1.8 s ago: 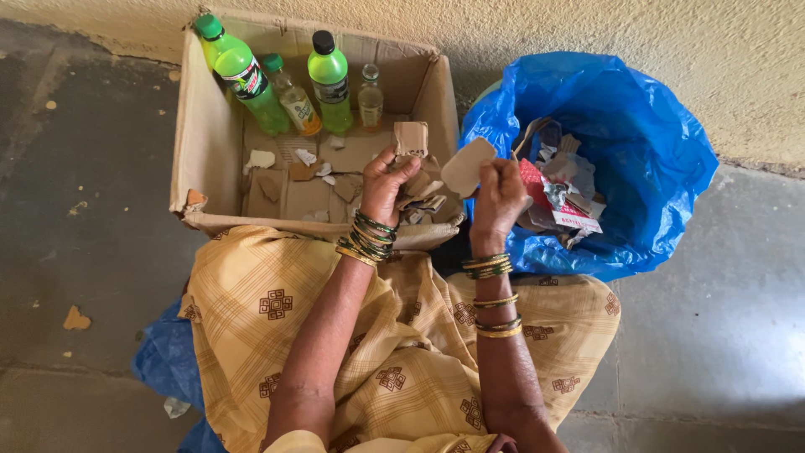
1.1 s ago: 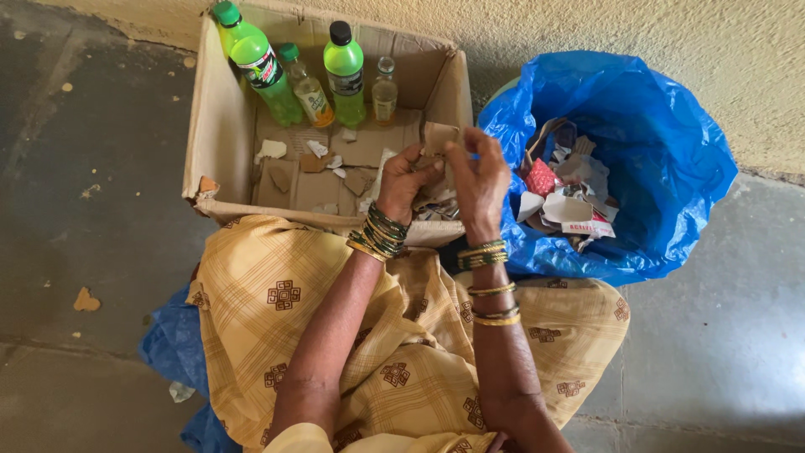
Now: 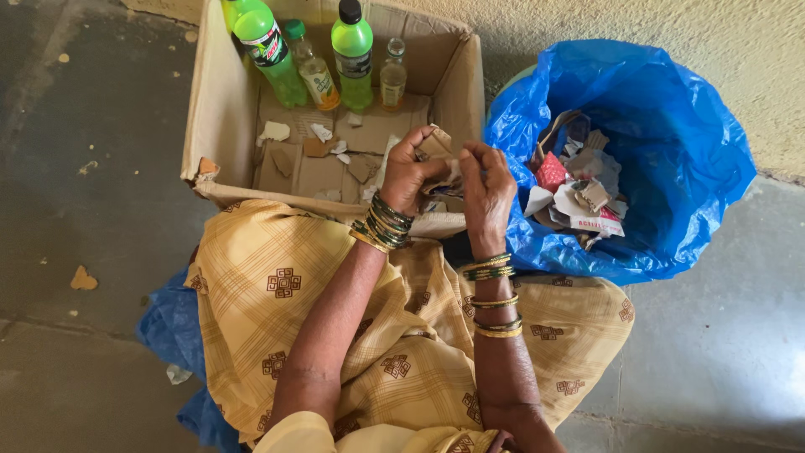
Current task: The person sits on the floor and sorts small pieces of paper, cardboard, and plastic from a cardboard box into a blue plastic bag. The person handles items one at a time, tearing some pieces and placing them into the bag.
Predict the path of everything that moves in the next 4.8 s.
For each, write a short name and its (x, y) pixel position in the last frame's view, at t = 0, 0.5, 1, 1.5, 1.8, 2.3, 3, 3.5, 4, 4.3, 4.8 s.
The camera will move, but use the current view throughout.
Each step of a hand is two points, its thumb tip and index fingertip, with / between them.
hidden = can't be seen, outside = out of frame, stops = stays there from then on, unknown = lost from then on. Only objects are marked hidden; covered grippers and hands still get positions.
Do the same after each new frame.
bunch of cardboard and paper scraps: (441, 179) (449, 183) (446, 177) (444, 179) (444, 176) (444, 182) (446, 191) (436, 173) (419, 161) (419, 157) (427, 158)
small corrugated cardboard piece: (435, 145) (455, 151) (587, 157) hidden hidden hidden hidden hidden hidden hidden hidden
brown cardboard scrap: hidden hidden hidden hidden hidden hidden hidden (444, 160) (426, 153) (427, 152) (437, 163)
left hand: (447, 164)/(442, 134) (456, 181)/(455, 142) (454, 173)/(450, 148) (450, 172)/(444, 148) (449, 174)/(447, 149) (448, 179)/(451, 165) (451, 185)/(461, 164) (442, 163)/(438, 117) (423, 153)/(412, 118) (423, 152)/(413, 122) (435, 158)/(424, 118)
right hand: (469, 157)/(467, 150) (478, 142)/(477, 143) (604, 162)/(609, 163) (472, 184)/(472, 173) (491, 174)/(488, 162) (545, 167)/(551, 152) (513, 149)/(509, 150) (540, 165)/(537, 159) (458, 198)/(456, 180) (540, 194)/(541, 178) (533, 170)/(541, 160)

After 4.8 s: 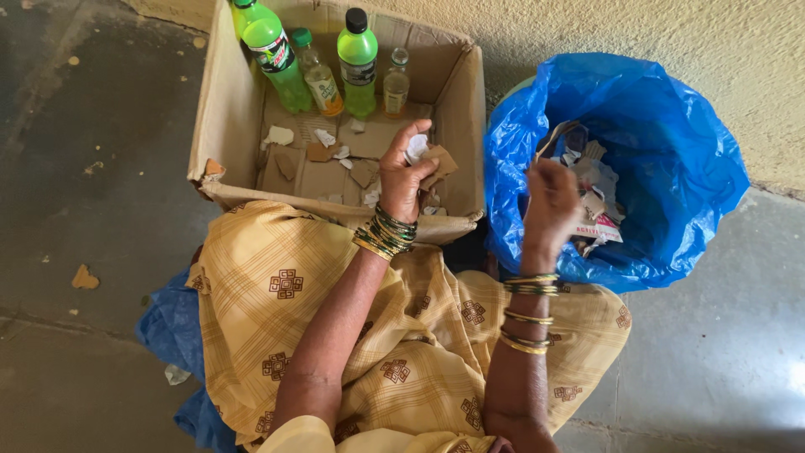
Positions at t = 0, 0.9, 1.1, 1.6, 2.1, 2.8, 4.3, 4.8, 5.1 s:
bunch of cardboard and paper scraps: (428, 160) (427, 157) (430, 157) (435, 166) (429, 159) (437, 162) (610, 183) hidden hidden
brown cardboard scrap: (438, 165) (603, 193) hidden hidden hidden hidden hidden hidden hidden
white paper scrap: (418, 147) (425, 153) (429, 155) (440, 151) (551, 159) hidden hidden hidden hidden
left hand: (435, 160)/(426, 120) (400, 131)/(434, 121) (406, 134)/(440, 122) (421, 139)/(439, 117) (406, 135)/(437, 120) (415, 138)/(441, 115) (426, 140)/(425, 131) (402, 210)/(433, 157) (399, 235)/(433, 204)
right hand: (530, 173)/(539, 163) (620, 196)/(638, 184) (589, 178)/(616, 166) (447, 150)/(454, 149) (573, 162)/(576, 161) (438, 162)/(447, 141) (596, 203)/(612, 192) (592, 236)/(606, 228) (587, 230)/(599, 223)

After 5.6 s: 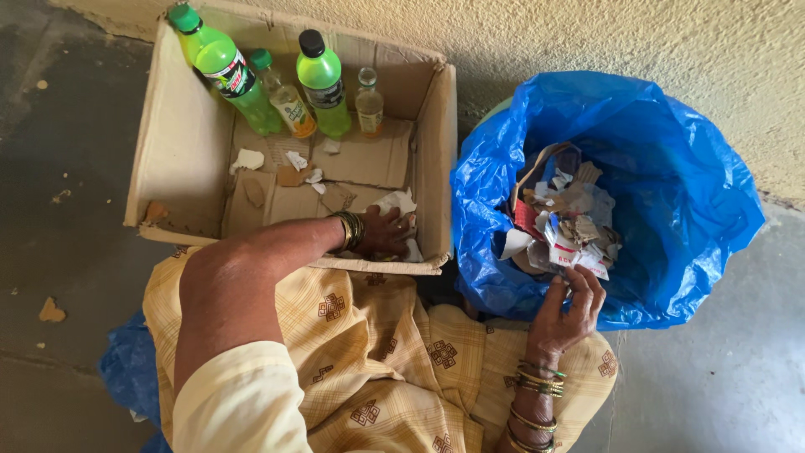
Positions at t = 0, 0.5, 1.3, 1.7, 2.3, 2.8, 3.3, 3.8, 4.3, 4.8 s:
handful of paper scraps: hidden hidden (404, 206) (366, 171) (353, 199) (364, 205) (366, 211) (380, 217) stops
green and white wrapper: (396, 205) (399, 205) (404, 205) (375, 193) (374, 227) (378, 233) (392, 223) (408, 232) (404, 232) (395, 246)
left hand: (369, 262)/(404, 254) (372, 259)/(409, 251) (395, 213)/(405, 202) (369, 170)/(369, 158) (358, 207)/(359, 198) (368, 211)/(370, 203) (375, 218)/(375, 210) (388, 225)/(387, 218) (385, 229)/(381, 223) (388, 235)/(383, 232)
right hand: (561, 279)/(568, 271) (558, 278)/(566, 270) (553, 279)/(562, 273) (540, 282)/(552, 274) (380, 217)/(381, 197) (387, 221)/(394, 207) (396, 218)/(394, 206) (426, 207)/(429, 199) (563, 240)/(589, 220) (401, 226)/(395, 211)

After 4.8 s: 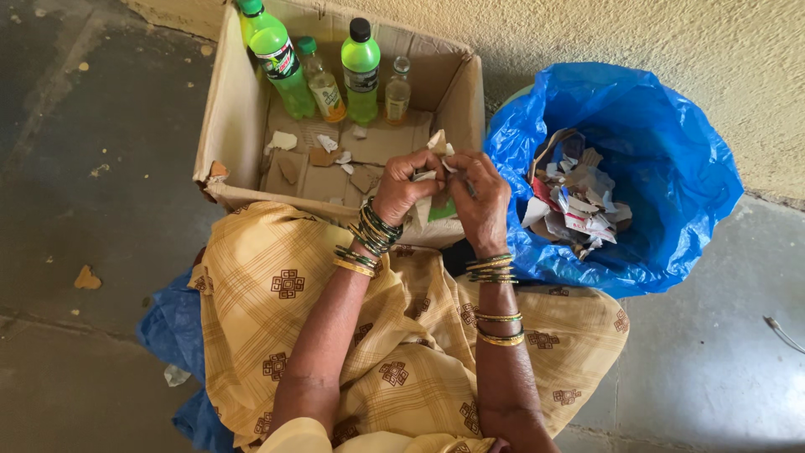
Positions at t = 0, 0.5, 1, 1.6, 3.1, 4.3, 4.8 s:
green and white wrapper: (438, 205) (448, 194) (440, 212) (442, 171) (430, 160) (592, 178) (603, 221)
left hand: (440, 186)/(438, 183) (440, 185)/(436, 181) (441, 193)/(441, 189) (416, 151)/(420, 153) (410, 148)/(417, 159) (363, 122)/(373, 119) (322, 159)/(318, 139)
right hand: (456, 175)/(452, 161) (609, 186)/(637, 174) (445, 144)/(447, 142) (582, 175)/(595, 169) (427, 179)/(434, 155) (600, 193)/(617, 186) (580, 240)/(584, 235)

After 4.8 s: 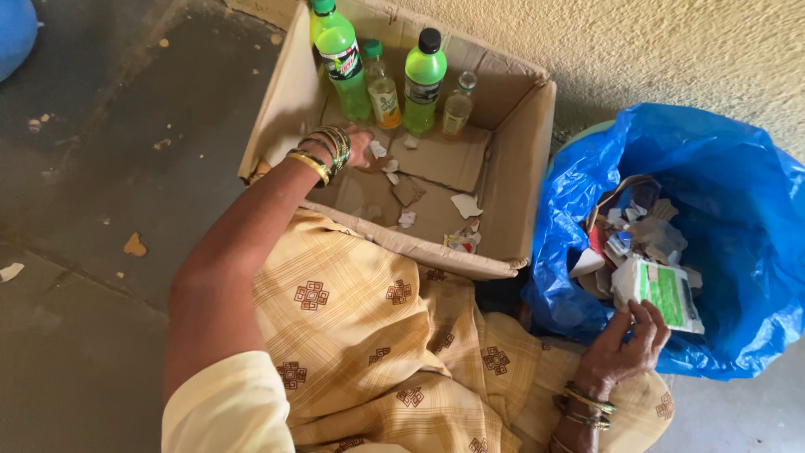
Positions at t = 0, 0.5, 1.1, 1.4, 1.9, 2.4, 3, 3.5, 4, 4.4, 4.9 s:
bunch of yellow and white scraps: hidden (454, 250) (454, 250) (454, 250) hidden hidden (450, 248) (448, 250) (479, 168) (521, 213) (504, 222)
left hand: (364, 164)/(364, 142) (374, 242)/(359, 236) (410, 243)/(411, 230) (450, 248)/(470, 232) (429, 273)/(477, 259) (426, 263)/(453, 252) (412, 244)/(455, 264) (436, 255)/(442, 252) (475, 176)/(489, 170) (532, 237)/(536, 227) (525, 236)/(526, 232)
right hand: (626, 308)/(633, 304) (617, 300)/(623, 297) (615, 300)/(622, 295) (614, 300)/(623, 293) (612, 296)/(621, 290) (606, 298)/(614, 293) (605, 297)/(613, 292) (603, 297)/(610, 292) (603, 299)/(609, 294) (572, 274)/(597, 256) (572, 250)/(570, 244)

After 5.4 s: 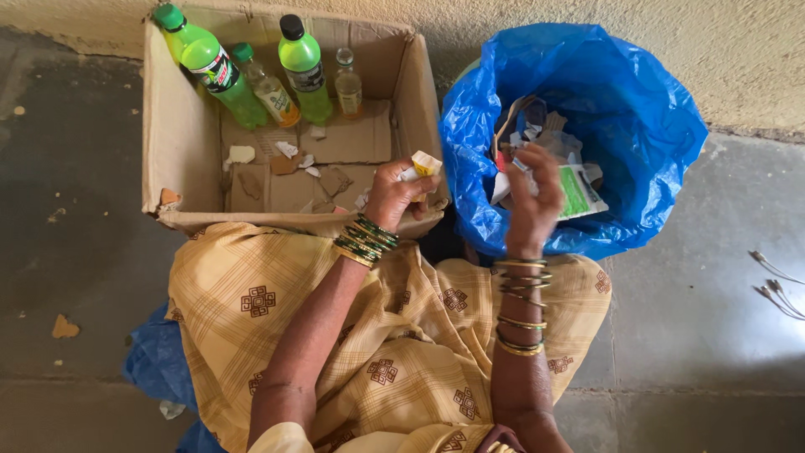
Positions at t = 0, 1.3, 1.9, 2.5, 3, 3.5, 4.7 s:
left hand: (435, 178)/(434, 175) (413, 158)/(424, 163) (414, 157)/(426, 167) (409, 156)/(428, 157) (354, 173)/(355, 150) (205, 149)/(153, 133) (201, 132)/(155, 118)
right hand: (509, 170)/(516, 157) (437, 185)/(457, 159) (469, 175)/(484, 157) (422, 194)/(427, 169) (526, 173)/(540, 161) (371, 175)/(365, 146) (320, 208)/(304, 192)

